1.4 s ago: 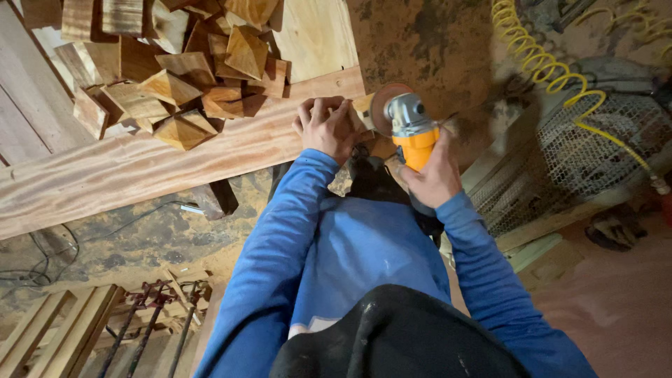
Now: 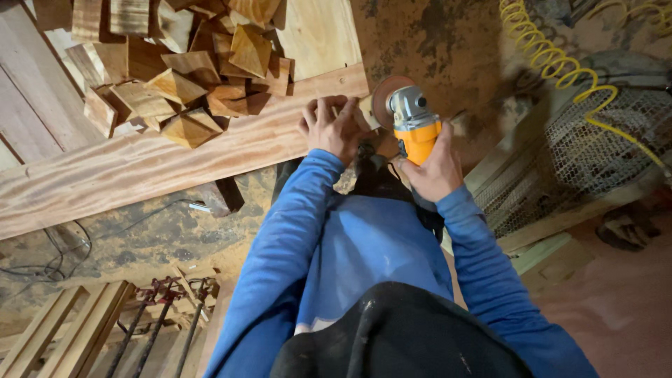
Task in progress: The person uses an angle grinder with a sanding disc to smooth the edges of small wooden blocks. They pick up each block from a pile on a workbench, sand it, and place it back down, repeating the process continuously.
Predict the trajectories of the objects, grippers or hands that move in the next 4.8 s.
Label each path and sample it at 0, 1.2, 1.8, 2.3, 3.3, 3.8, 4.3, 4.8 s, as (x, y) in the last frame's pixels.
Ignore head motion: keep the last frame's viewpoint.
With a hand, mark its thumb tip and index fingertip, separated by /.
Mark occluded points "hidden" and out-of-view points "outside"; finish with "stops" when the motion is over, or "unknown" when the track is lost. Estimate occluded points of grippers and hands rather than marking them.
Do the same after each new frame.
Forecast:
orange angle grinder: (419, 143) (427, 145) (437, 145) (432, 141) (420, 144) (421, 144) (422, 137) (431, 143)
left hand: (368, 135)/(356, 100) (356, 132)/(355, 98) (354, 132)/(354, 94) (368, 129)/(340, 108) (361, 138)/(349, 105) (359, 137)/(347, 106) (357, 138)/(347, 105) (367, 138)/(329, 115)
right hand: (406, 161)/(443, 119) (410, 163)/(445, 124) (418, 161)/(459, 125) (413, 158)/(451, 126) (404, 163)/(443, 121) (403, 162)/(449, 118) (406, 155)/(447, 115) (411, 159)/(451, 124)

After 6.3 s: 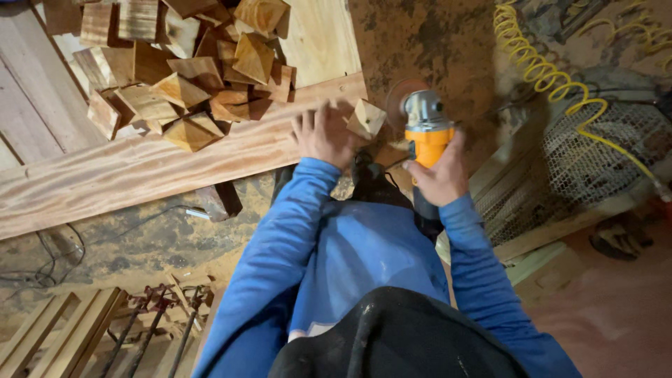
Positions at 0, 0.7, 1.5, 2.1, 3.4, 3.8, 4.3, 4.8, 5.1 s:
orange angle grinder: (429, 148) (416, 149) (416, 151) (429, 148) (411, 148) (420, 146) (429, 143) (408, 147) (412, 148)
left hand: (350, 138)/(327, 100) (364, 147)/(352, 113) (365, 144)/(353, 111) (363, 143)/(352, 110) (356, 144)/(347, 109) (356, 144)/(347, 108) (365, 144)/(327, 123) (356, 147)/(343, 114) (353, 145)/(343, 114)
right hand: (409, 162)/(447, 130) (401, 167)/(442, 126) (401, 167)/(439, 126) (410, 165)/(446, 133) (396, 167)/(433, 126) (403, 161)/(441, 122) (408, 157)/(448, 123) (393, 167)/(431, 122) (395, 166)/(431, 122)

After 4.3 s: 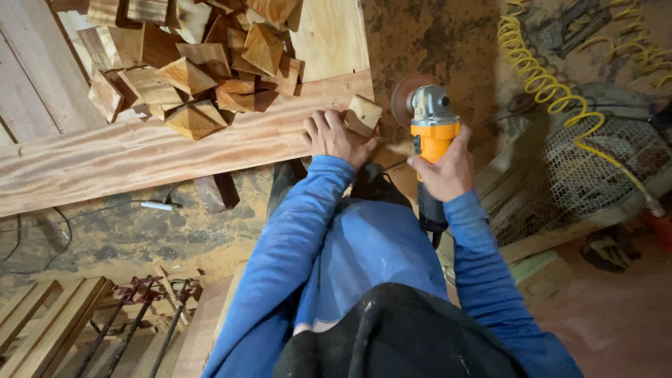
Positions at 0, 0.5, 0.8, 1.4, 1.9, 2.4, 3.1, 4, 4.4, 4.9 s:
orange angle grinder: (435, 143) (414, 147) (417, 147) (422, 147) (427, 147) (410, 147) (423, 145) (413, 151) (422, 151) (435, 154)
left hand: (370, 142)/(333, 118) (361, 143)/(351, 109) (358, 141)/(351, 109) (360, 140)/(353, 105) (364, 141)/(329, 123) (361, 144)/(352, 107) (360, 142)/(354, 107) (356, 141)/(348, 107) (355, 143)/(349, 109) (367, 149)/(337, 120)
right hand: (414, 156)/(455, 124) (397, 165)/(438, 122) (399, 164)/(438, 123) (404, 163)/(443, 126) (408, 162)/(447, 129) (394, 166)/(430, 124) (406, 160)/(445, 125) (395, 168)/(434, 128) (402, 165)/(441, 131) (414, 164)/(454, 135)

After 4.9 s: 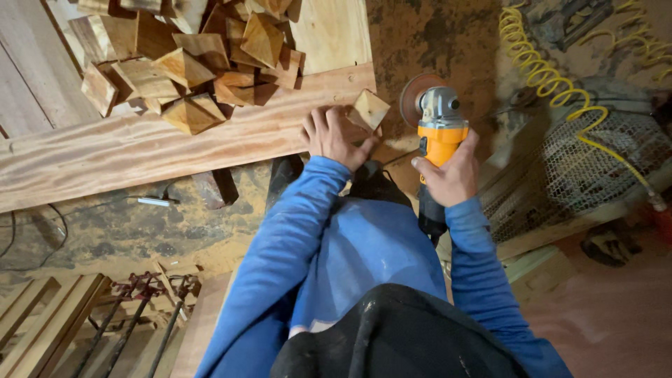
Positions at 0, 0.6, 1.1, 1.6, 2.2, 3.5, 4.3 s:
orange angle grinder: (440, 147) (417, 141) (429, 140) (428, 140) (414, 139) (452, 151) (431, 154)
left hand: (370, 142)/(339, 112) (361, 136)/(350, 105) (351, 132)/(350, 100) (369, 128)/(340, 108) (352, 128)/(348, 105) (356, 128)/(351, 86) (365, 126)/(365, 103)
right hand: (418, 157)/(460, 127) (398, 159)/(440, 118) (409, 153)/(449, 120) (406, 154)/(448, 120) (398, 156)/(435, 115) (446, 159)/(445, 136) (431, 160)/(418, 152)

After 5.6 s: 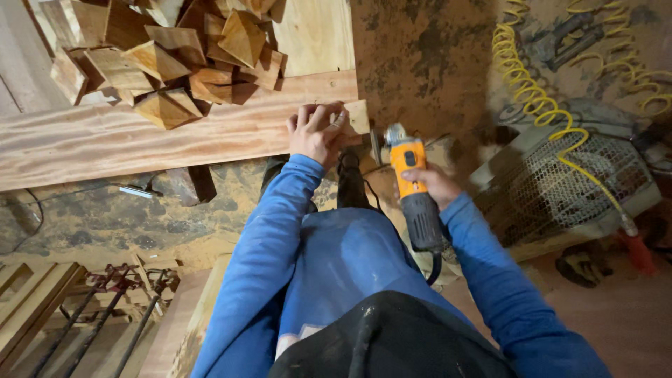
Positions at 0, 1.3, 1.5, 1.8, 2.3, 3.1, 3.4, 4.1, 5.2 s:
orange angle grinder: (411, 171) (417, 160) (417, 151) (419, 145) (424, 179) (421, 169) (420, 170) (414, 150) (417, 173)
small pyramid-shaped wooden block: (355, 118) (360, 125) (363, 125) (362, 122) (355, 127) (367, 125) (360, 122) (363, 123) (361, 129)
right hand: (406, 175)/(397, 171) (416, 164)/(405, 163) (415, 155)/(403, 152) (416, 150)/(404, 147) (418, 183)/(408, 179) (423, 172)/(409, 170) (421, 173)/(406, 166) (413, 154)/(402, 151) (418, 177)/(403, 170)

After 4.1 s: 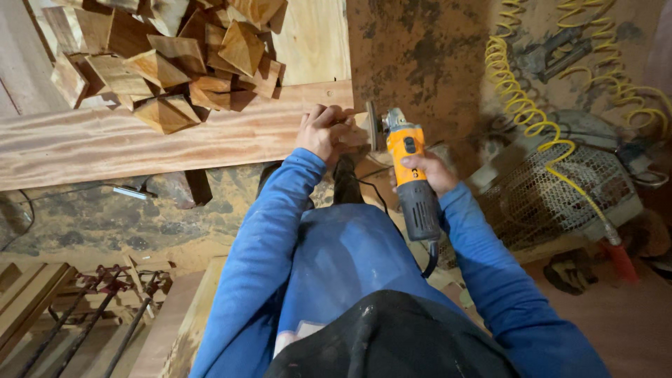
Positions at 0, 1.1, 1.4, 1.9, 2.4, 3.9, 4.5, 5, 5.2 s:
orange angle grinder: (407, 158) (410, 181) (405, 181) (404, 180) (437, 167) (424, 175) (418, 173) (404, 176) (401, 174)
small pyramid-shaped wooden block: (357, 129) (355, 136) (356, 138) (356, 139) (323, 121) (345, 117) (352, 114) stops
left hand: (345, 146)/(352, 122) (344, 155)/(349, 128) (343, 156)/(347, 140) (345, 157)/(351, 133) (303, 123)/(324, 112) (350, 127)/(334, 93) (351, 118)/(339, 105) (347, 119)/(337, 108) (346, 118)/(338, 111)
right hand: (406, 162)/(395, 158) (410, 184)/(396, 177) (403, 185)/(389, 179) (400, 184)/(389, 181) (439, 168)/(423, 167) (422, 176)/(412, 167) (418, 176)/(402, 175) (405, 178)/(389, 185) (402, 177)/(388, 183)

